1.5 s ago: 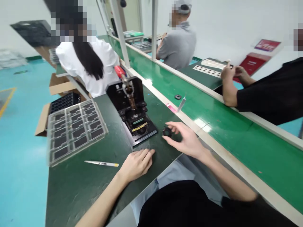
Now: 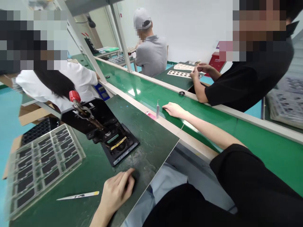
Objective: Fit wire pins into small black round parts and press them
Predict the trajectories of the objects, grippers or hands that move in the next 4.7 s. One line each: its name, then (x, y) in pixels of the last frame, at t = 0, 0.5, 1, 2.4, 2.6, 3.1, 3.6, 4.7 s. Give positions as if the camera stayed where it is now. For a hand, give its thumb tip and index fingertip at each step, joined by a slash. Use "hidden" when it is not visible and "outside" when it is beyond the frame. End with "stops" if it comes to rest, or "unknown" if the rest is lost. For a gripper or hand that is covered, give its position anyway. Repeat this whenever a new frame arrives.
small black round part: (167, 109) (198, 123) (135, 160) (135, 170) stops
left hand: (132, 175)/(135, 172) (137, 175)/(141, 172) (140, 166)/(134, 155) (143, 171)/(139, 160) (144, 173)/(140, 161) (143, 173)/(141, 162) (143, 173)/(141, 163) (144, 173)/(135, 161)
right hand: (165, 109)/(162, 109) (194, 125)/(196, 123) (140, 158)/(139, 153) (145, 139)/(147, 139) (124, 144)/(131, 144) (123, 143)/(124, 144) (123, 144)/(123, 146) (129, 151)/(136, 154)

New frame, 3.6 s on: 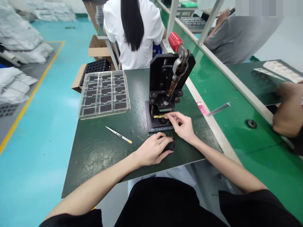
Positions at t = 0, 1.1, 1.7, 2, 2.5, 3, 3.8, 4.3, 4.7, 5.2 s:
left hand: (172, 152)/(174, 143) (172, 152)/(169, 137) (172, 152)/(169, 137) (172, 150)/(169, 136) (171, 150)/(166, 137) (171, 150)/(166, 137) (172, 150)/(169, 138) stops
right hand: (169, 116)/(165, 117) (174, 126)/(174, 132) (171, 137)/(172, 141) (171, 138)/(171, 142) (171, 138)/(172, 143) (178, 132)/(176, 129) (174, 138)/(165, 136) (180, 141)/(175, 141) (178, 137)/(179, 137) (175, 138)/(178, 140)

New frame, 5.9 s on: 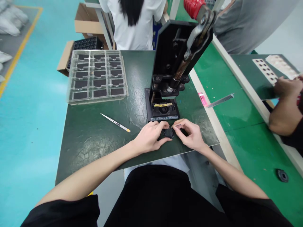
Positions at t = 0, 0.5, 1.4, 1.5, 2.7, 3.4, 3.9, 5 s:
red-handled press lever: (194, 6) (194, 6) (194, 6) (194, 6) outside (173, 74) hidden outside
small black round part: (169, 133) (167, 134) (162, 112) (161, 106) (167, 109) stops
left hand: (171, 140)/(168, 129) (171, 139)/(168, 129) (166, 117)/(159, 107) (163, 112)/(157, 102) outside (184, 74)/(169, 75) unknown
right hand: (175, 128)/(176, 130) (173, 130)/(176, 134) (227, 136)/(229, 139) (225, 137)/(226, 140) (226, 136)/(225, 134) (224, 136)/(222, 135) (224, 138)/(234, 129) (159, 108)/(165, 104)

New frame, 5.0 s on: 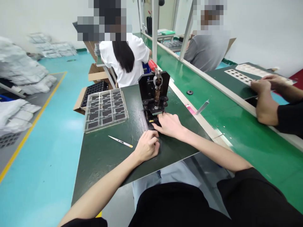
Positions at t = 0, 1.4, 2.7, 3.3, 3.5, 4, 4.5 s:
small black round part: (190, 92) (190, 92) (207, 83) (210, 130) (182, 139) (174, 141) (171, 141)
left hand: (155, 140)/(158, 143) (157, 140)/(161, 139) (169, 144)/(173, 147) (170, 144)/(174, 142) (169, 144)/(173, 134) (170, 148)/(174, 139) (173, 149)/(173, 136)
right hand: (153, 123)/(159, 119) (199, 102)/(198, 97) (191, 90)/(188, 79) (202, 140)/(204, 129) (174, 147)/(175, 137) (203, 146)/(199, 138) (215, 137)/(222, 138)

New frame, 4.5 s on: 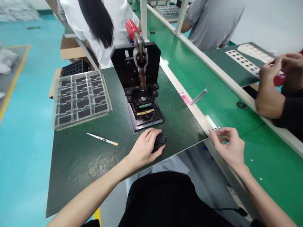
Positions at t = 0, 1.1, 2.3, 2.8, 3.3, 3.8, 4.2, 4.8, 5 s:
left hand: (163, 146)/(163, 132) (160, 144)/(160, 134) (161, 147)/(160, 135) (161, 147)/(160, 137) (161, 147)/(160, 138) (161, 147)/(159, 137) stops
right hand: (208, 131)/(216, 132) (220, 128)/(219, 128) (163, 132)/(164, 135) (164, 134)/(165, 139) (177, 123)/(176, 123) (168, 134)/(160, 132) (164, 130)/(159, 135) (160, 137)/(154, 140) (159, 137)/(153, 141)

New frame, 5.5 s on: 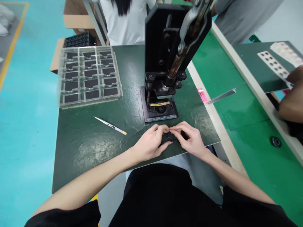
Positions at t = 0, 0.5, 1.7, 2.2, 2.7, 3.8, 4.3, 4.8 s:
small black round part: (169, 137) (170, 137) (172, 137) (174, 135) (172, 136) (171, 135) (171, 133) (176, 133)
left hand: (172, 143)/(170, 131) (171, 143)/(170, 132) (171, 143)/(168, 132) (172, 141)/(171, 131) (172, 142)/(171, 131) (169, 138)/(169, 130) (171, 136)/(167, 128) (171, 136)/(166, 127)
right hand: (173, 131)/(170, 132) (175, 128)/(175, 133) (205, 121)/(200, 126) (196, 133)/(191, 131) (175, 128)/(177, 132) (173, 128)/(176, 133) (167, 124)/(170, 125) (215, 119)/(208, 123)

